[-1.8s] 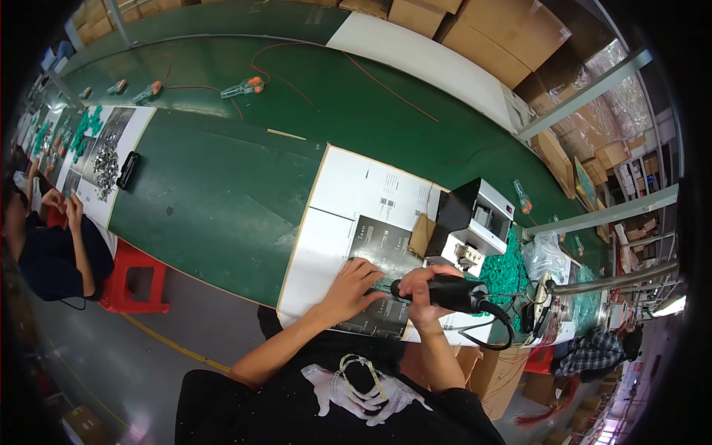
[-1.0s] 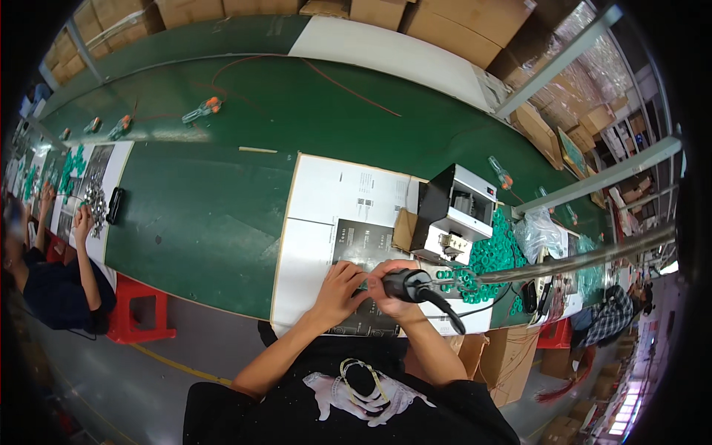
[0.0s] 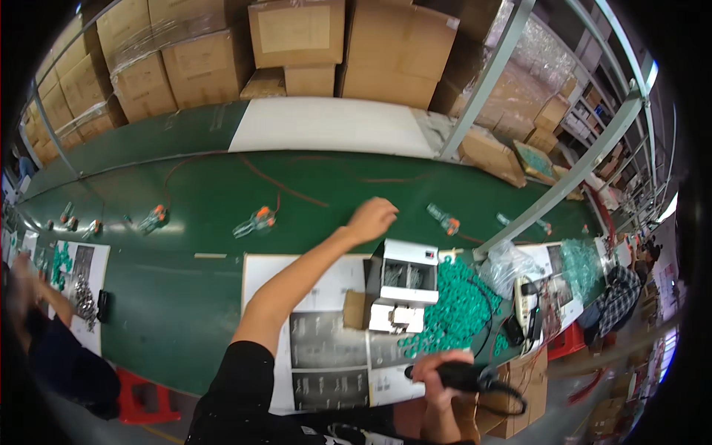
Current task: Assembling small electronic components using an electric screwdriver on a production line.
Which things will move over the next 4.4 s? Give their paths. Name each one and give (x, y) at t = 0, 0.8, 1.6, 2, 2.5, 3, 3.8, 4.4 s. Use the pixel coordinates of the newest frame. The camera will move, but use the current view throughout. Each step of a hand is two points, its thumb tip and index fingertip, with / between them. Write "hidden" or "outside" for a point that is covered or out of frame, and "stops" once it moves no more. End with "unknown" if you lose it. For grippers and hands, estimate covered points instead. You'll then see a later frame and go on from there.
black electric screwdriver: (458, 376) (458, 373) (388, 367) (382, 368) (465, 326) (414, 364) (391, 370) (387, 384)
clear teal and orange wired device: (444, 219) (297, 322) (332, 372) (331, 372) (345, 370) (349, 368) (344, 368) (350, 367)
left hand: (390, 217)/(392, 211) (296, 325)/(293, 310) (324, 381)/(318, 363) (321, 379)/(316, 364) (333, 378)/(328, 362) (339, 376)/(332, 359) (339, 379)/(334, 361) (343, 384)/(342, 378)
right hand: (419, 375)/(446, 357) (432, 374)/(450, 351) (354, 363)/(374, 348) (347, 365)/(363, 356) (438, 311)/(449, 305) (382, 354)/(400, 341) (359, 365)/(378, 348) (359, 385)/(376, 363)

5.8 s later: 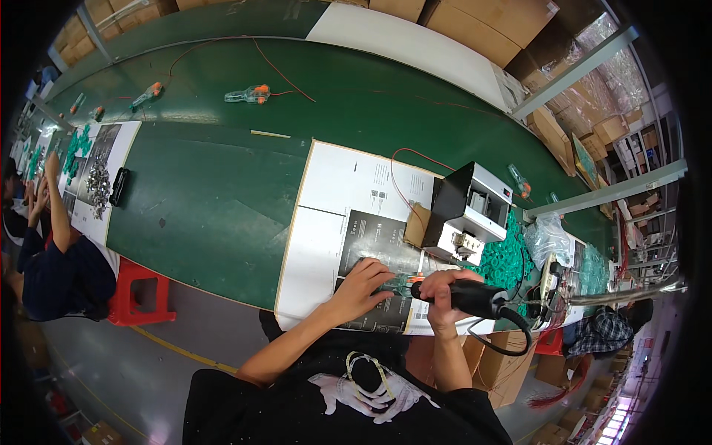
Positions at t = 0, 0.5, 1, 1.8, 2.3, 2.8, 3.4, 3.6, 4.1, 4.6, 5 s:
black electric screwdriver: (463, 296) (467, 296) (460, 293) (513, 285) (526, 253) (524, 264) (463, 295) (454, 298) (433, 300) (431, 286) (525, 287)
clear teal and orange wired device: (400, 285) (401, 285) (399, 285) (401, 285) (401, 285) (401, 285) (391, 285) (388, 286) (382, 287) (382, 283) (404, 286)
left hand: (391, 296)/(394, 276) (391, 295)/(394, 277) (390, 297)/(393, 277) (381, 283)/(383, 262) (353, 98)/(351, 90) (307, 120)/(314, 112) (381, 297)/(381, 275) (383, 296)/(382, 277) (380, 297)/(383, 278) (381, 297)/(383, 276) (386, 297)/(388, 277)
right hand: (438, 287)/(458, 271) (440, 287)/(461, 272) (433, 284)/(454, 271) (486, 265)/(500, 259) (509, 234)/(516, 234) (505, 245)/(512, 245) (426, 288)/(452, 270) (423, 291)/(443, 271) (394, 289)/(418, 275) (399, 279)/(418, 270) (505, 268)/(522, 258)

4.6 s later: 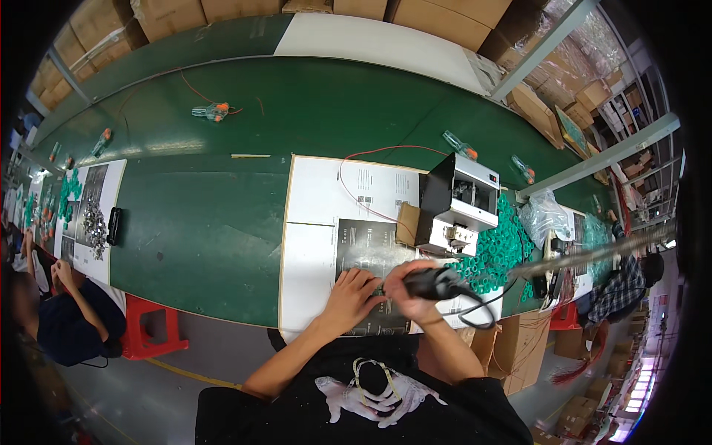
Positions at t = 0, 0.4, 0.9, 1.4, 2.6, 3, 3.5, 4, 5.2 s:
black electric screwdriver: (425, 284) (521, 271) (524, 266) (504, 264) (532, 304) (529, 298) (534, 301) (533, 312) (447, 297)
clear teal and orange wired device: (379, 287) (408, 284) (413, 283) (411, 280) (385, 244) (340, 165) (213, 129) stops
clear teal and orange wired device: (461, 146) (461, 146) (461, 146) (461, 146) (461, 146) (461, 146) (461, 146) (396, 132) (378, 284)
left hand: (380, 300)/(379, 280) (386, 300)/(384, 279) (384, 300)/(382, 280) (384, 299)/(383, 280) (347, 285)/(342, 259) (312, 201)/(306, 180) (387, 128)/(400, 119) (364, 156)/(364, 136) (363, 299)/(359, 279)
right hand: (393, 282)/(410, 270) (497, 255)/(514, 242) (499, 237)/(515, 229) (478, 246)/(490, 236) (527, 311)/(537, 274) (527, 305)/(536, 272) (521, 303)/(534, 275) (519, 312)/(533, 283) (412, 289)/(432, 277)

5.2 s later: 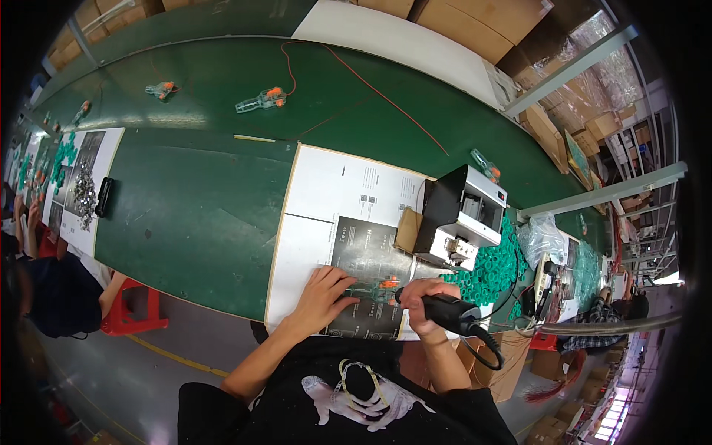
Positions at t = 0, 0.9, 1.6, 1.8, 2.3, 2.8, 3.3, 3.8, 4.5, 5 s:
black electric screwdriver: (445, 311) (523, 278) (461, 305) (453, 298) (432, 300) (524, 257) (439, 299) (433, 296) (444, 303) (446, 306)
left hand: (356, 301)/(354, 281) (360, 299)/(359, 280) (369, 297)/(369, 276) unknown
right hand: (411, 300)/(432, 289) (505, 259)/(518, 249) (430, 297)/(454, 279) (423, 290)/(447, 274) (392, 287)/(413, 279) (511, 239)/(524, 236) (405, 293)/(433, 273) (393, 290)/(420, 269) (405, 299)/(431, 275) (407, 301)/(434, 277)

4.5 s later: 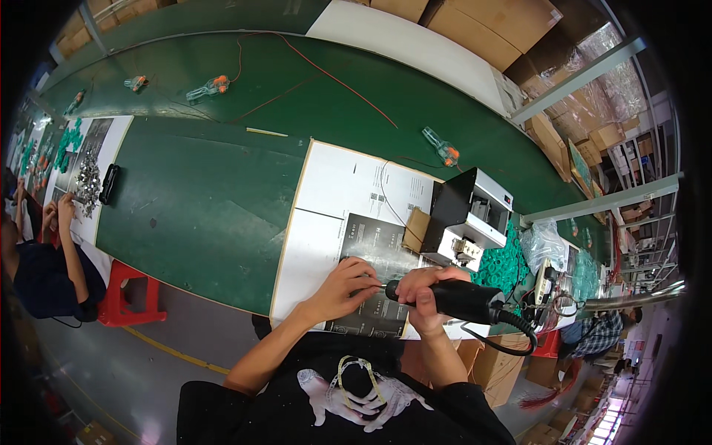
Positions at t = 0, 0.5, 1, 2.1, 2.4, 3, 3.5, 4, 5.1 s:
black electric screwdriver: (454, 299) (455, 302) (459, 295) (383, 299) (435, 261) (522, 314) (523, 317) (524, 266) (453, 304)
clear teal and orange wired device: (382, 283) (382, 283) (382, 283) (367, 272) (362, 269) (273, 86) stops
clear teal and orange wired device: (441, 146) (441, 146) (441, 146) (441, 146) (441, 146) (441, 146) (456, 146) (404, 298) (395, 292)
left hand: (377, 293)/(378, 286) (372, 293)/(375, 288) (370, 299)/(377, 284) (373, 295)/(376, 285) (340, 266)/(350, 249) (352, 111)/(371, 100) (355, 144)/(363, 130) (362, 296)/(369, 277) (373, 300)/(373, 279)
right hand: (416, 294)/(442, 272) (419, 297)/(444, 274) (424, 294)/(447, 271) (359, 299)/(366, 276) (404, 265)/(418, 248) (501, 292)/(518, 286) (501, 296)/(523, 291) (504, 244)/(520, 240) (419, 290)/(440, 281)

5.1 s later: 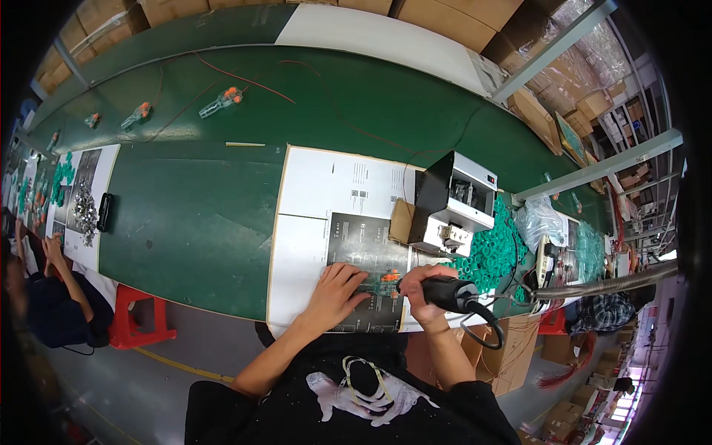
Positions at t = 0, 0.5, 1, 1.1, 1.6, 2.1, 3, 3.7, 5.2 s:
black electric screwdriver: (443, 293) (444, 281) (505, 246) (504, 261) (510, 270) (476, 299) (483, 305) (438, 289) (449, 287)
left hand: (366, 297)/(363, 276) (359, 296)/(356, 277) (368, 293)/(363, 271) (369, 292)/(363, 270) (379, 293)/(374, 269) (386, 303)/(389, 291) (377, 296)/(377, 273) (367, 292)/(363, 273) (368, 292)/(365, 273)
right hand: (406, 282)/(427, 271) (416, 271)/(434, 263) (487, 227)/(498, 223) (489, 235)/(500, 231) (491, 257)/(503, 240) (447, 298)/(461, 271) (456, 302)/(472, 272) (398, 279)/(421, 266) (413, 282)/(436, 261)

